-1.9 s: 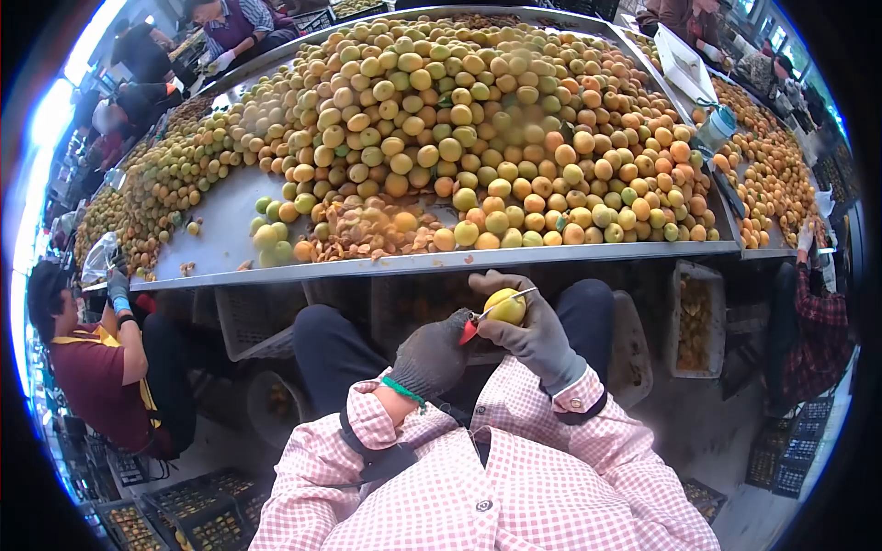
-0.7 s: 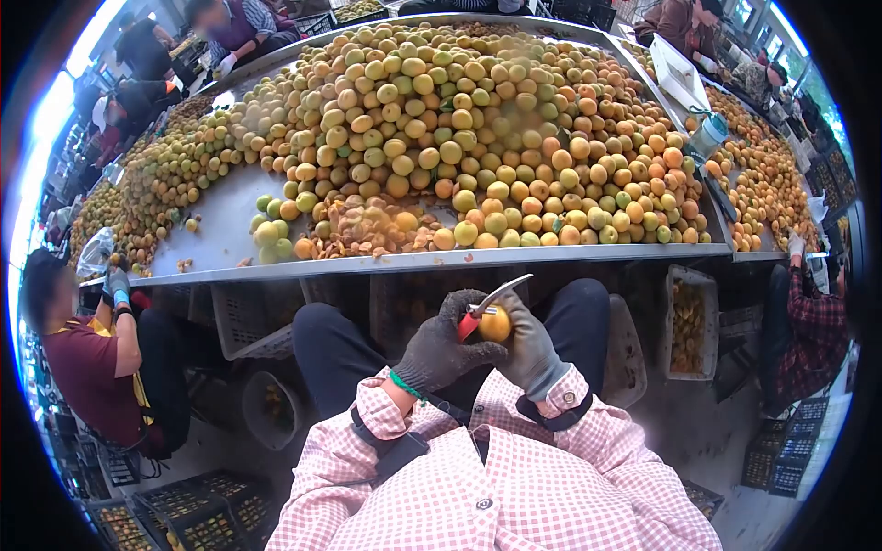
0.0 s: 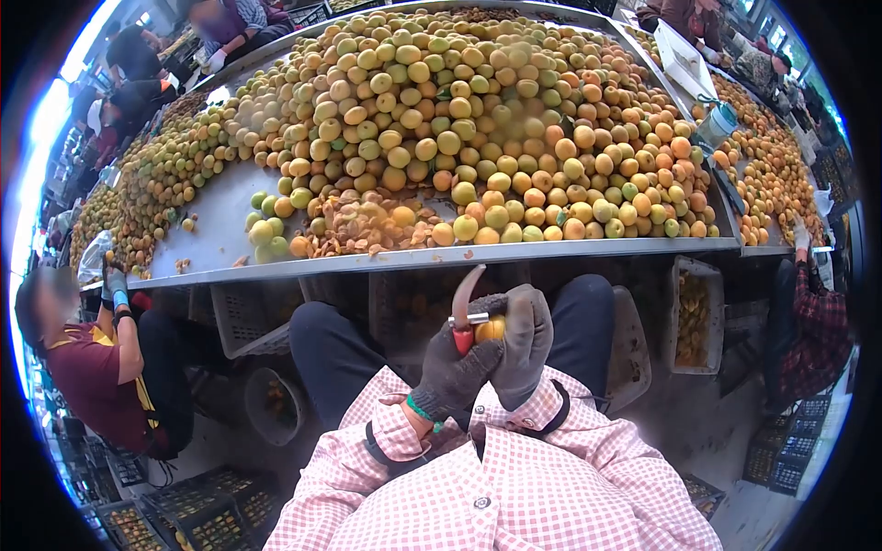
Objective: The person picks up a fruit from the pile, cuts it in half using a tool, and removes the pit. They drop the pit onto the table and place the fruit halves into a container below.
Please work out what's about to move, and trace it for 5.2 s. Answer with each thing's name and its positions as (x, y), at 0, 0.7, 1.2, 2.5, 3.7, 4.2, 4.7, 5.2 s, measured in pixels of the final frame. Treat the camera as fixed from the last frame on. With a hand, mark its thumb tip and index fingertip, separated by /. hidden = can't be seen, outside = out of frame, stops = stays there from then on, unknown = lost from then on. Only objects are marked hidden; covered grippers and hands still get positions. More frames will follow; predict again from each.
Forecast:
red-handled curved pitting knife: (462, 320) (482, 316) (452, 287) (436, 276) (399, 259) (395, 284) (394, 284) (385, 290)
yellow-orange apricot: (491, 331) (483, 335) (477, 331) (503, 310) (491, 305) (465, 379) (475, 379) (476, 365)
left hand: (500, 345)/(493, 307) (508, 352)/(495, 297) (500, 337)/(482, 295) (444, 285)/(468, 291) (426, 279)/(434, 272) (445, 300)/(460, 296) (415, 291)/(466, 270) (397, 272)/(431, 264)
right hand: (519, 301)/(500, 314) (480, 318)/(479, 304) (481, 297)/(478, 305) (524, 270)/(493, 282) (499, 290)/(488, 286) (462, 349)/(438, 356) (481, 351)/(456, 351) (474, 365)/(460, 344)

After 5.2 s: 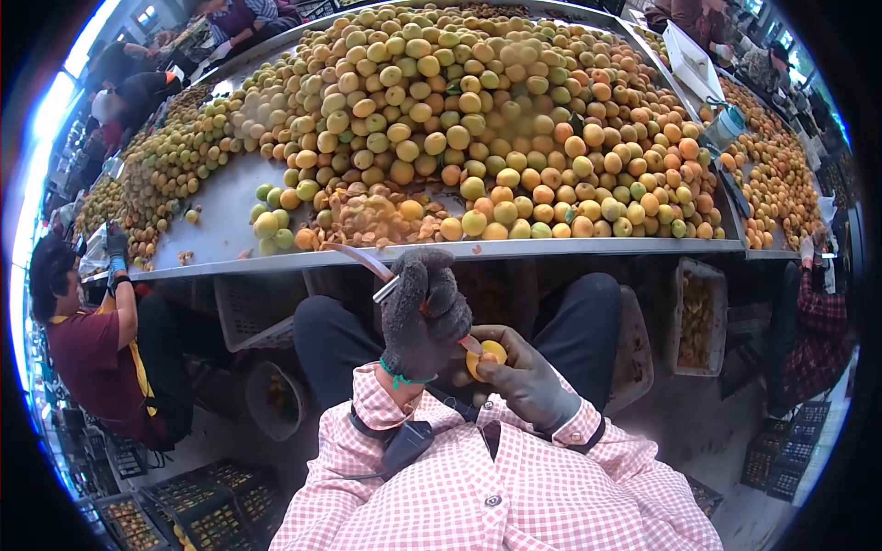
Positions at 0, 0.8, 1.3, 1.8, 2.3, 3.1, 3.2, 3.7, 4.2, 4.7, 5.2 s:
red-handled curved pitting knife: (395, 284) (399, 294) (437, 294) (418, 278) (432, 253) (386, 268) (392, 269) (408, 275) (326, 266) (329, 284) (367, 273)
yellow-orange apricot: (485, 361) (485, 368) (482, 379) (484, 362) (488, 355) (460, 321) (462, 320) (465, 331) (497, 285) hidden hidden
left hand: (408, 265)/(443, 258) (422, 278)/(450, 286) (480, 295)/(490, 308) (452, 265)/(470, 279) (465, 237)/(479, 254) (407, 244)/(420, 252) (416, 252)/(424, 255) (428, 256)/(430, 262) (343, 244)/(359, 251) (344, 270)/(355, 279) (391, 268)/(396, 272)
right hand: (483, 361)/(469, 340) (475, 373)/(470, 351) (467, 386)/(463, 364) (466, 361)/(476, 329) (460, 371)/(475, 334) (473, 292)/(458, 305) (473, 290)/(458, 305) (456, 313)/(449, 318) (498, 276)/(490, 276) (440, 176)/(432, 145) (429, 159)/(433, 148)

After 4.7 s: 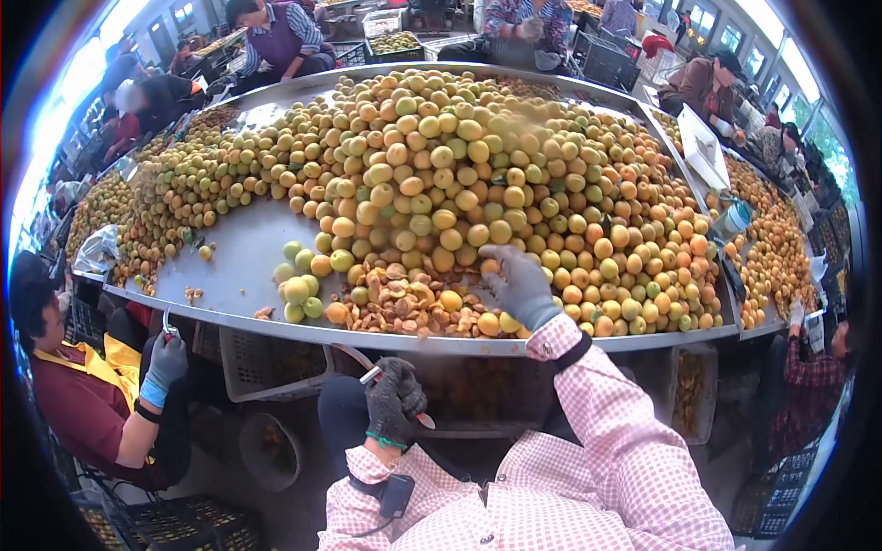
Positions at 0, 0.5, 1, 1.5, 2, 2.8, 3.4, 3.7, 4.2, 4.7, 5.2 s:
red-handled curved pitting knife: (376, 373) (411, 363) (503, 414) (529, 419) (529, 426) (523, 437) (532, 406) (531, 439) (522, 449) (528, 421) (521, 430)
yellow-green apricot: (491, 269) (491, 263) (532, 401) (551, 429) (559, 432) (545, 439) (604, 399) (592, 424) (580, 437) (580, 415) (577, 426)
left hand: (393, 361)/(404, 371) (436, 361)/(440, 365) (504, 432)/(501, 413) (522, 446)/(520, 420) (532, 460)/(524, 430) (516, 455)/(521, 432) (539, 430)/(532, 368) (537, 451)/(536, 425) (513, 458)/(530, 436) (525, 435)/(530, 407) (538, 434)/(535, 411)
right hand: (489, 275)/(486, 245) (489, 263)/(487, 247) (518, 400)/(514, 391) (530, 433)/(532, 417) (541, 437)/(538, 424) (526, 451)/(539, 423) (581, 405)/(604, 379) (577, 445)/(598, 405) (557, 461)/(573, 423) (557, 433)/(570, 381) (553, 443)/(563, 405)

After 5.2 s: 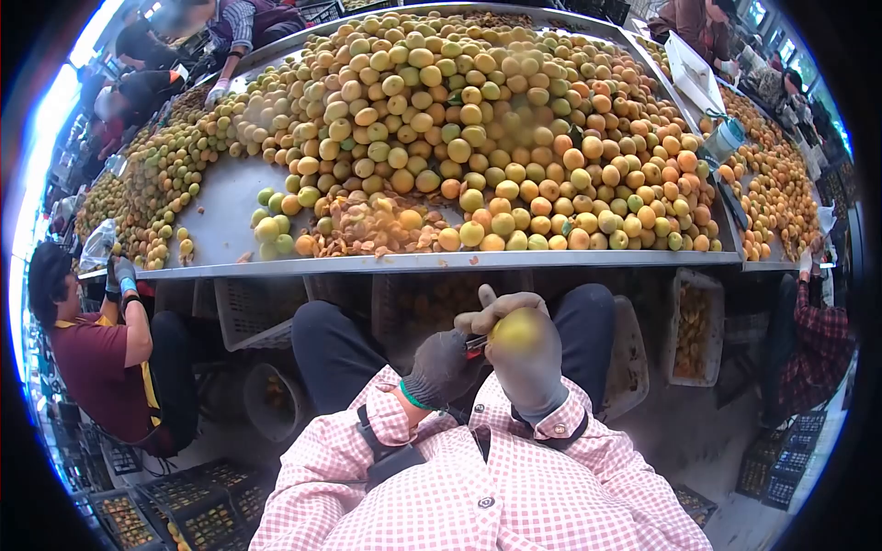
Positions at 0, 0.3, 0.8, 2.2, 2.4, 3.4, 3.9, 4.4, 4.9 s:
red-handled curved pitting knife: (474, 346) (461, 337) (476, 346) (473, 336) (490, 334) (462, 335) (460, 317) (488, 343) (498, 350)
yellow-green apricot: (517, 332) (542, 297) (533, 332) (515, 328) (530, 313) (508, 304) (513, 324) (504, 346) (509, 347)
left hand: (494, 351)/(489, 324) (471, 348)/(464, 336) (487, 360)/(489, 331) (473, 347)/(476, 325) (498, 350)/(489, 315) (465, 346)/(460, 334) (486, 339)/(473, 313) (507, 380)/(499, 308) (518, 365)/(521, 320)
right hand: (488, 351)/(498, 306) (556, 308)/(554, 269) (503, 356)/(514, 310) (485, 355)/(495, 306) (505, 332)/(505, 291) (531, 299)/(509, 284) (535, 298)/(499, 299) (519, 313)/(492, 331) (481, 343)/(497, 322)

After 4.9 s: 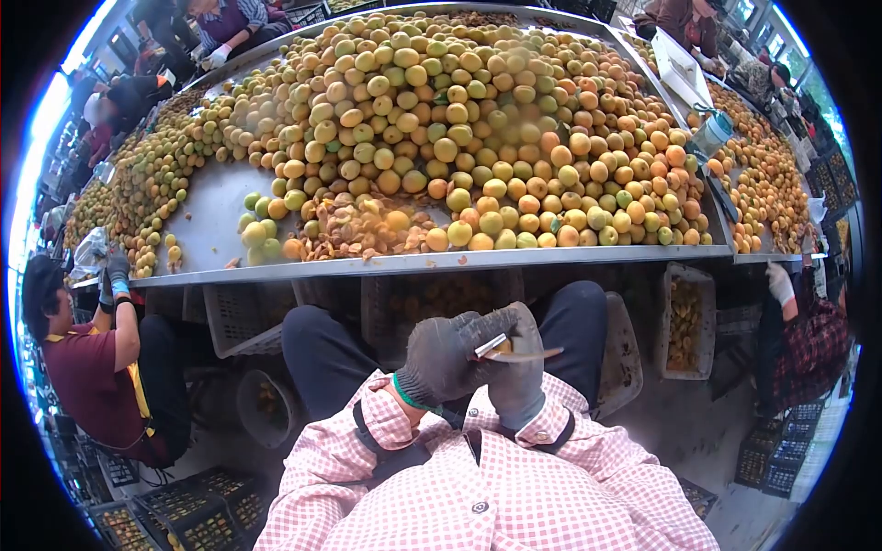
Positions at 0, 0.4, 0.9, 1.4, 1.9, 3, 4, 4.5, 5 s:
red-handled curved pitting knife: (489, 350) (475, 313) (483, 334) (496, 355) (472, 322) (487, 373) (455, 289) (473, 309) (428, 272)
yellow-green apricot: (500, 347) (489, 329) (505, 350) (507, 348) (511, 329) (500, 352) (496, 312) (490, 327) (489, 306)
left hand: (510, 365)/(512, 319) (499, 329)/(486, 284) (507, 342)/(510, 306) (507, 375)/(518, 316) (502, 320)/(511, 303) (493, 364)/(514, 313) (489, 318)/(481, 281) (493, 316)/(487, 288) (435, 268)/(445, 264)
right hand: (472, 343)/(488, 322) (502, 289)/(489, 305) (510, 319)/(503, 323) (480, 343)/(496, 332) (524, 303)/(512, 318) (485, 325)/(480, 329) (512, 283)/(483, 290) (490, 297)/(471, 300) (520, 275)/(482, 289)

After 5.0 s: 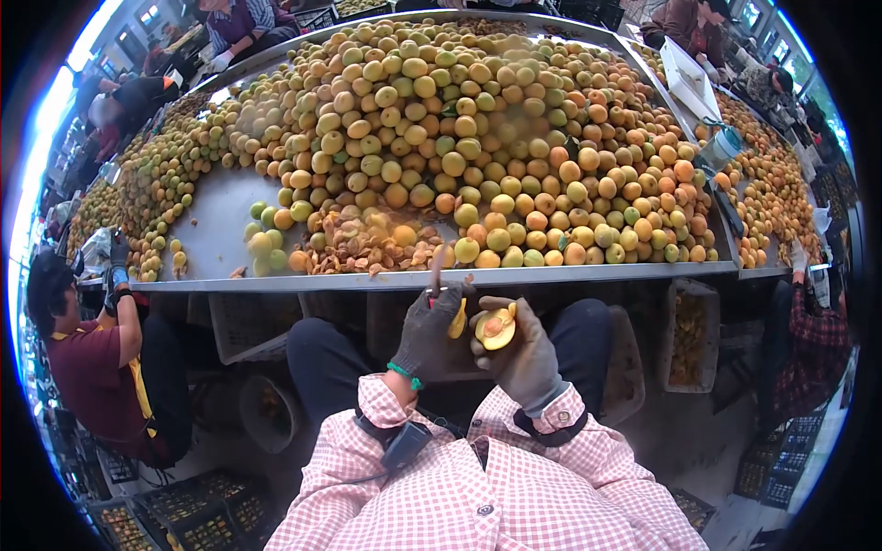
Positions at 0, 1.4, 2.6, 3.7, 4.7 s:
red-handled curved pitting knife: (434, 292) (391, 315) (415, 299) (339, 328) (470, 326)
yellow-green apricot: (495, 328) (480, 388) (481, 388) hidden hidden
greenish apricot: (466, 215) (466, 215) (466, 215) hidden (495, 320)
left hand: (442, 288)/(452, 283) (404, 296)/(438, 303) (428, 275)/(438, 297) (347, 309)/(357, 321) (476, 360)/(466, 341)
right hand: (526, 298)/(489, 310) (471, 388)/(464, 360) (487, 352)/(478, 352) (432, 240)/(429, 226) (491, 303)/(477, 300)

